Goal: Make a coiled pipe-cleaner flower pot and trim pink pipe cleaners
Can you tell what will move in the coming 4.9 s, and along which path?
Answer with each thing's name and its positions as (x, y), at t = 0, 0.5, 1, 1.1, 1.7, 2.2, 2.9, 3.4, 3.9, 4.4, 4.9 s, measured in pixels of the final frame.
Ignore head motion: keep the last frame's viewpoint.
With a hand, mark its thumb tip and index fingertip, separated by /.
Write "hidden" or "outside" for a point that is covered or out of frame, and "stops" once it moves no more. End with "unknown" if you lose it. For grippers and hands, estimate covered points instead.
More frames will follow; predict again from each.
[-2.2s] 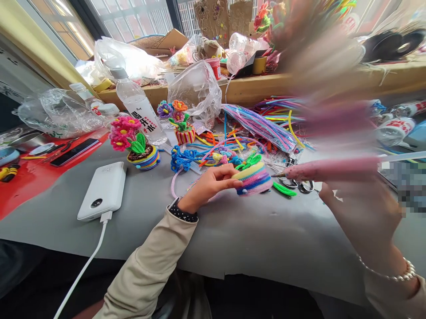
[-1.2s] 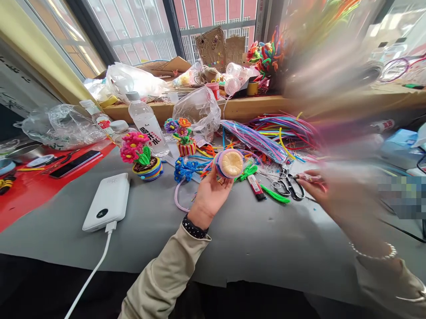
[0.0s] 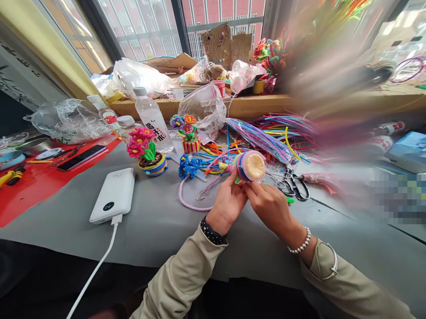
striped coiled pipe-cleaner pot: (250, 167) (249, 168) (263, 185) (263, 187) (267, 193) stops
left hand: (237, 169)/(245, 170) (237, 166)/(241, 165) (256, 183)/(255, 186) (255, 186)/(255, 188) (258, 193)/(257, 193) stops
right hand: (248, 187)/(248, 190) (258, 195)/(255, 193) (302, 173)/(302, 167) (302, 177)/(301, 171) (288, 195)/(289, 195) (288, 195)/(286, 195) (285, 196)/(281, 198) (287, 196)/(285, 196) (284, 195)/(283, 198) (292, 204)/(284, 192) (305, 211)/(282, 200)

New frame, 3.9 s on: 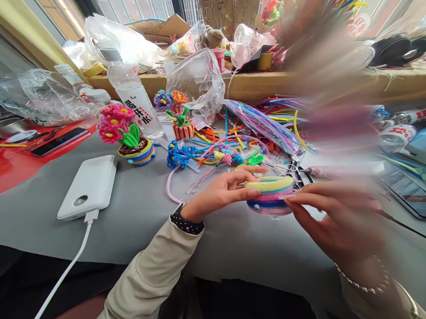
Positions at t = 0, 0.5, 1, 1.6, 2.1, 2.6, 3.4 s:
right hand: (292, 195)/(292, 200) (303, 208)/(293, 192) (324, 221)/(289, 201) (316, 217)/(286, 200) (321, 219)/(286, 200) (320, 216)/(286, 199) (278, 208)/(277, 185)

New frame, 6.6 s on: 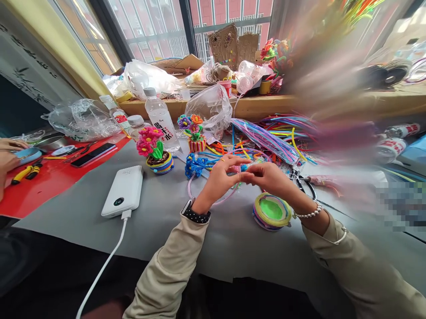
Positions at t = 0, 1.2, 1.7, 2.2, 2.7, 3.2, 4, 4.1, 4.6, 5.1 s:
left hand: (253, 176)/(250, 164) (230, 179)/(226, 158) (273, 179)/(269, 180) (246, 173)/(244, 180) (249, 168)/(244, 182) (240, 165)/(235, 172) (249, 173)/(249, 181) stops

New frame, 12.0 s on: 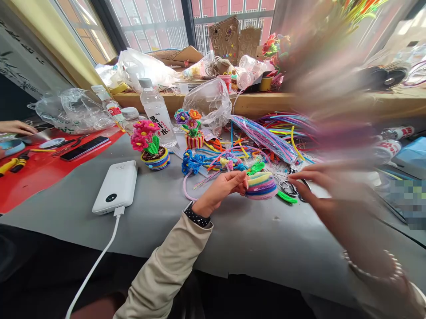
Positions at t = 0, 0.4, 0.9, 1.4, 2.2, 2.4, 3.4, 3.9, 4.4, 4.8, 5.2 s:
left hand: (247, 172)/(245, 189) (250, 175)/(247, 191) (252, 176)/(249, 191) (248, 177)/(247, 171) (246, 182)/(248, 182) stops
right hand: (294, 182)/(292, 178) (256, 183)/(253, 179) (252, 183)/(252, 181) (285, 180)/(286, 175) (286, 188)/(286, 179) (285, 189)/(286, 181) (283, 191)/(283, 181) stops

